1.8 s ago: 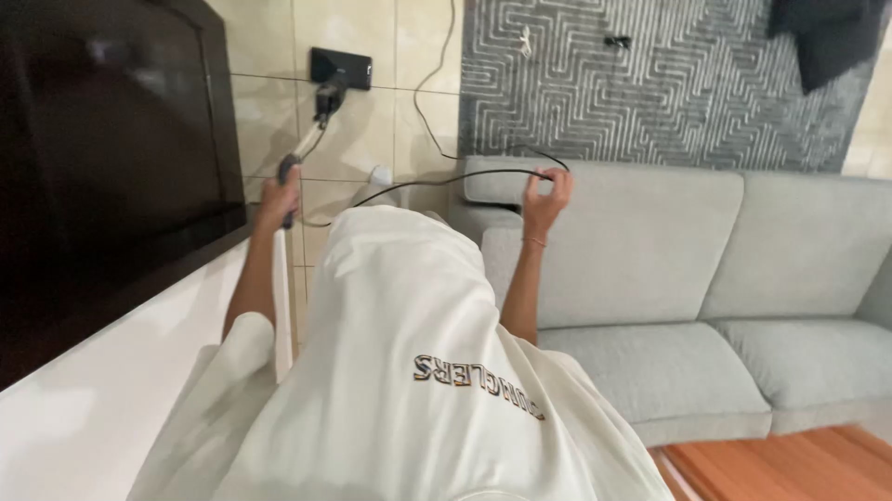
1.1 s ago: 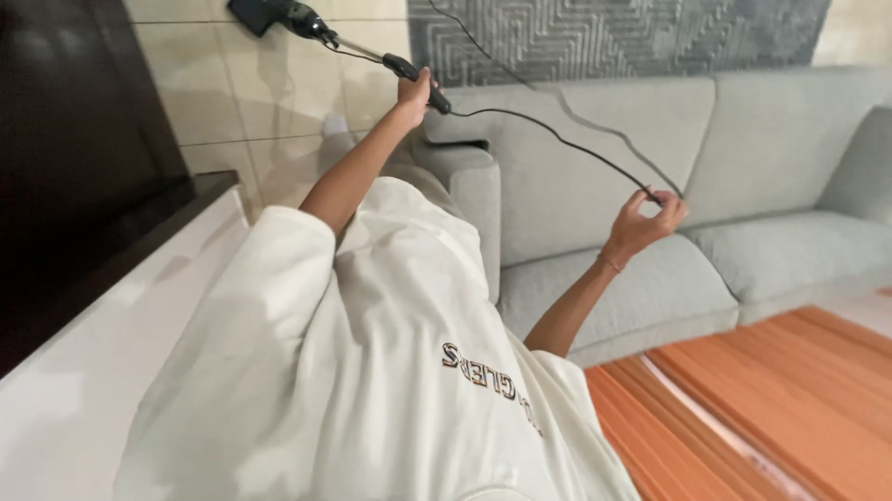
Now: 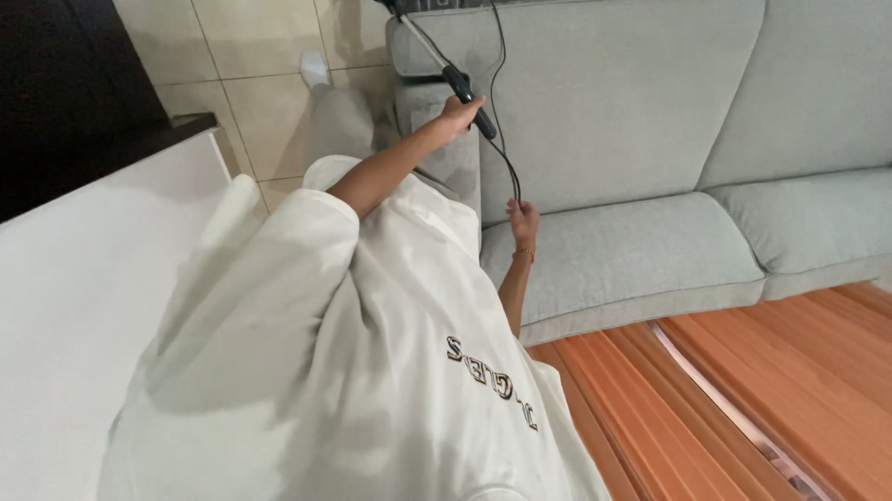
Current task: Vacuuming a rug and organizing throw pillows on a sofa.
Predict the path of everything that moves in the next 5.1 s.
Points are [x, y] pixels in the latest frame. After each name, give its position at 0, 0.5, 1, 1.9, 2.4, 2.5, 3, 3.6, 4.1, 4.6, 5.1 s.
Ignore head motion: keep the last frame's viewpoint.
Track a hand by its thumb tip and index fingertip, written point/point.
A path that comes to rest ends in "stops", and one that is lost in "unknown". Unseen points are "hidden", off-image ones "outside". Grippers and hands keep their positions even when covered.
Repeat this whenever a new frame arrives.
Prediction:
black stick vacuum cleaner: [415, 28] [413, 20] [415, 22] outside stops
black vacuum power cord: [513, 181] [496, 165] [482, 167] outside stops
left hand: [486, 94]/[475, 109] [493, 93]/[482, 104] [489, 90]/[477, 108] outside outside outside outside outside outside outside outside
right hand: [512, 198]/[510, 200] [485, 187]/[482, 186] [495, 166]/[506, 161] [370, 32]/[373, 30] outside outside outside outside outside outside outside

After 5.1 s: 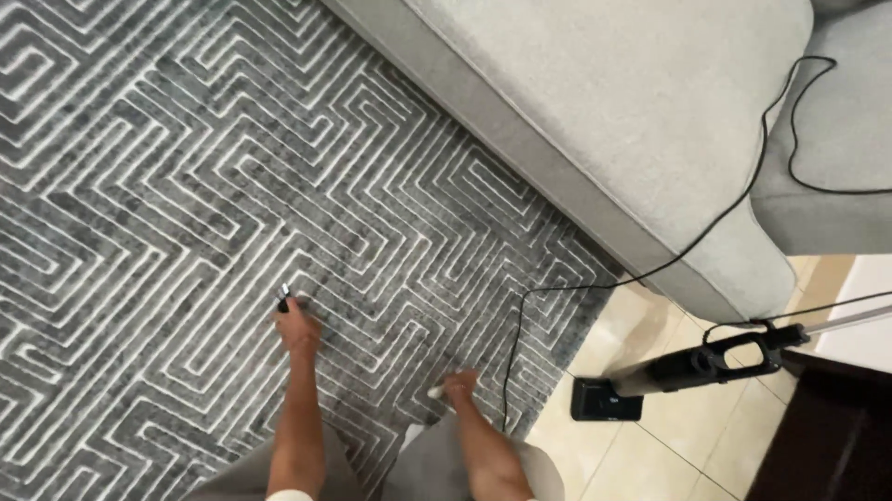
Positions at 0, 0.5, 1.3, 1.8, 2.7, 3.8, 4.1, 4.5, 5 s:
bundled black cable: [284, 299] [212, 416] hidden hidden hidden hidden hidden hidden hidden
bundled white cable: [439, 391] [401, 382] hidden hidden hidden hidden hidden hidden hidden
left hand: [313, 311]/[298, 297] [250, 377]/[232, 363] unknown
right hand: [455, 336]/[481, 333] [389, 377]/[405, 350] outside unknown

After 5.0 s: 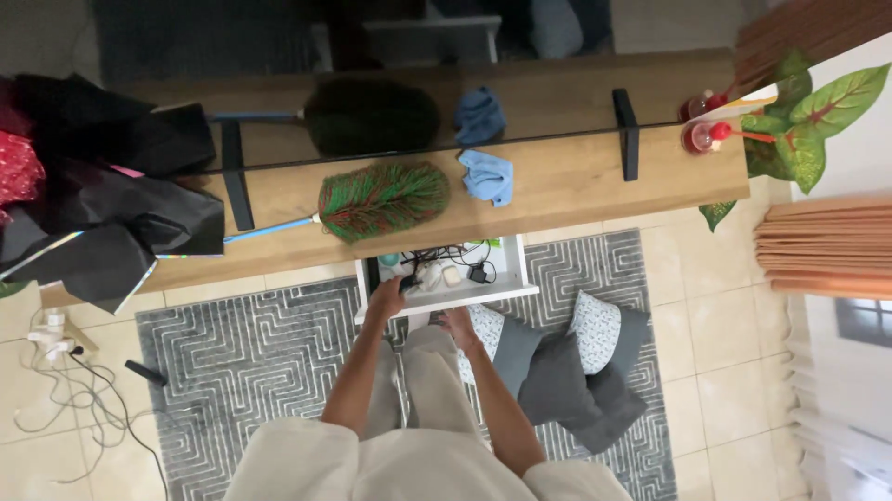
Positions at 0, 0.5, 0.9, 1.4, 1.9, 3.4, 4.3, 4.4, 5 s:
bundled black cable: [407, 283] [381, 271] [381, 271] hidden hidden hidden hidden hidden hidden
white cabinet top drawer: [446, 292] [441, 280] [434, 266] [450, 273] stops
left hand: [403, 294]/[401, 275] [392, 297]/[390, 285] [382, 319]/[383, 295] [369, 336]/[366, 315] [298, 421]/[284, 409] outside outside outside outside
right hand: [442, 305]/[446, 299] [449, 293]/[433, 288] [456, 267]/[430, 264] [459, 237]/[431, 233] [363, 283]/[351, 289] outside outside outside outside

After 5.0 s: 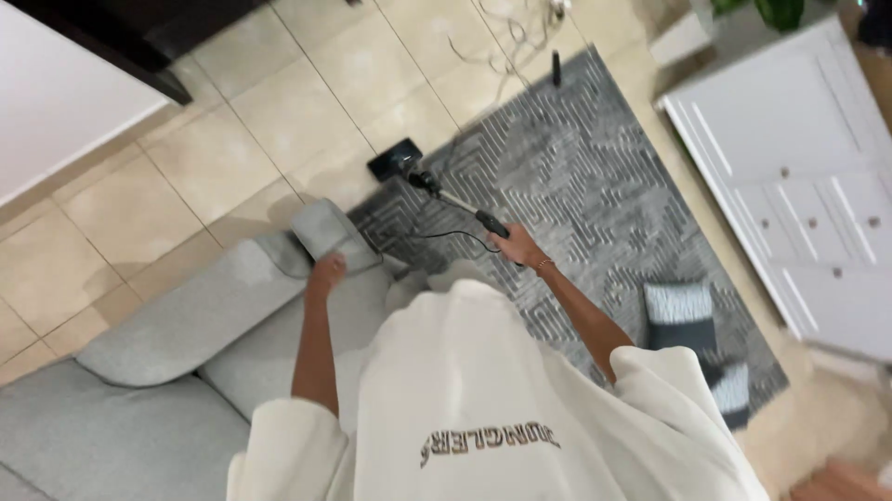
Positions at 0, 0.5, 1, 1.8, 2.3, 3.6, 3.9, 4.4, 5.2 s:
black stick vacuum cleaner: [432, 188] [508, 242] [527, 279] [518, 258] [531, 220] [524, 195] [536, 180] [559, 152] [553, 157]
black vacuum power cord: [432, 235] [432, 235] [422, 260] [452, 198] [441, 179] [447, 164] stops
left hand: [348, 252]/[347, 248] [395, 291]/[393, 289] [409, 271]/[407, 269] [404, 246]/[404, 244] [408, 195]/[407, 193] [467, 225]/[465, 229] [501, 216]/[504, 231] [498, 209]/[503, 221] [510, 223]/[503, 225]
right hand: [487, 234]/[497, 245] [565, 357]/[566, 367] [557, 386]/[555, 389] [517, 356]/[520, 359] [521, 276]/[516, 285] [501, 239]/[496, 252] [502, 236]/[496, 248] [507, 211]/[501, 219] [504, 225]/[494, 229]

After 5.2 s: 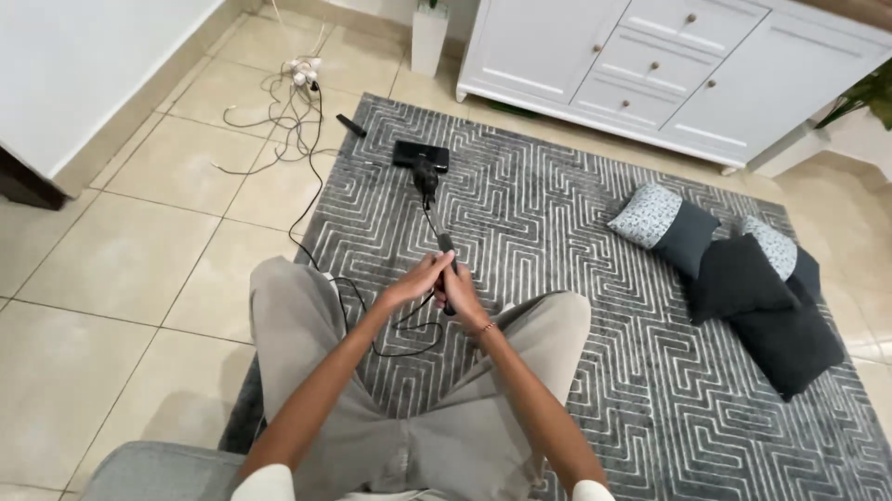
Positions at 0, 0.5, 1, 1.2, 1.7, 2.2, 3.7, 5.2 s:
black stick vacuum cleaner: [428, 195] [430, 217] [424, 281] [424, 294] [439, 230] [479, 151] [422, 131] [465, 127]
left hand: [447, 253]/[443, 272] [480, 276]/[481, 222] [523, 304]/[520, 301] [521, 315]/[506, 311] [504, 281]/[478, 274] [525, 226]/[510, 217] [400, 167]/[376, 194] [496, 183]/[476, 191]
right hand: [443, 260]/[436, 279] [506, 287]/[503, 274] [556, 372]/[532, 336] [555, 402]/[529, 359] [514, 344]/[511, 312] [528, 226]/[537, 219] [431, 172]/[420, 187] [457, 183]/[458, 196]

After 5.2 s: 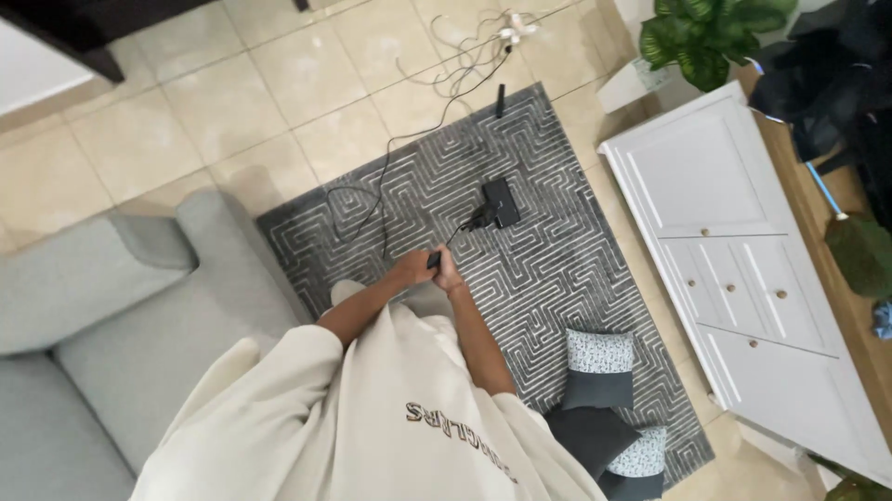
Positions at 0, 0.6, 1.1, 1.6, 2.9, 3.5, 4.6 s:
black stick vacuum cleaner: [471, 223] [391, 261] [384, 256] [407, 224] [380, 190] [425, 230] [387, 211]
left hand: [437, 269]/[431, 259] [346, 298]/[337, 288] [335, 297]/[325, 285] [340, 246]/[333, 237] [288, 162]/[292, 155] [346, 219]/[361, 210] [292, 188]/[296, 181]
right hand: [436, 243]/[428, 249] [346, 272]/[341, 275] [336, 271]/[330, 276] [344, 224]/[338, 229] [309, 151]/[299, 151] [365, 199]/[355, 203] [303, 168]/[299, 172]

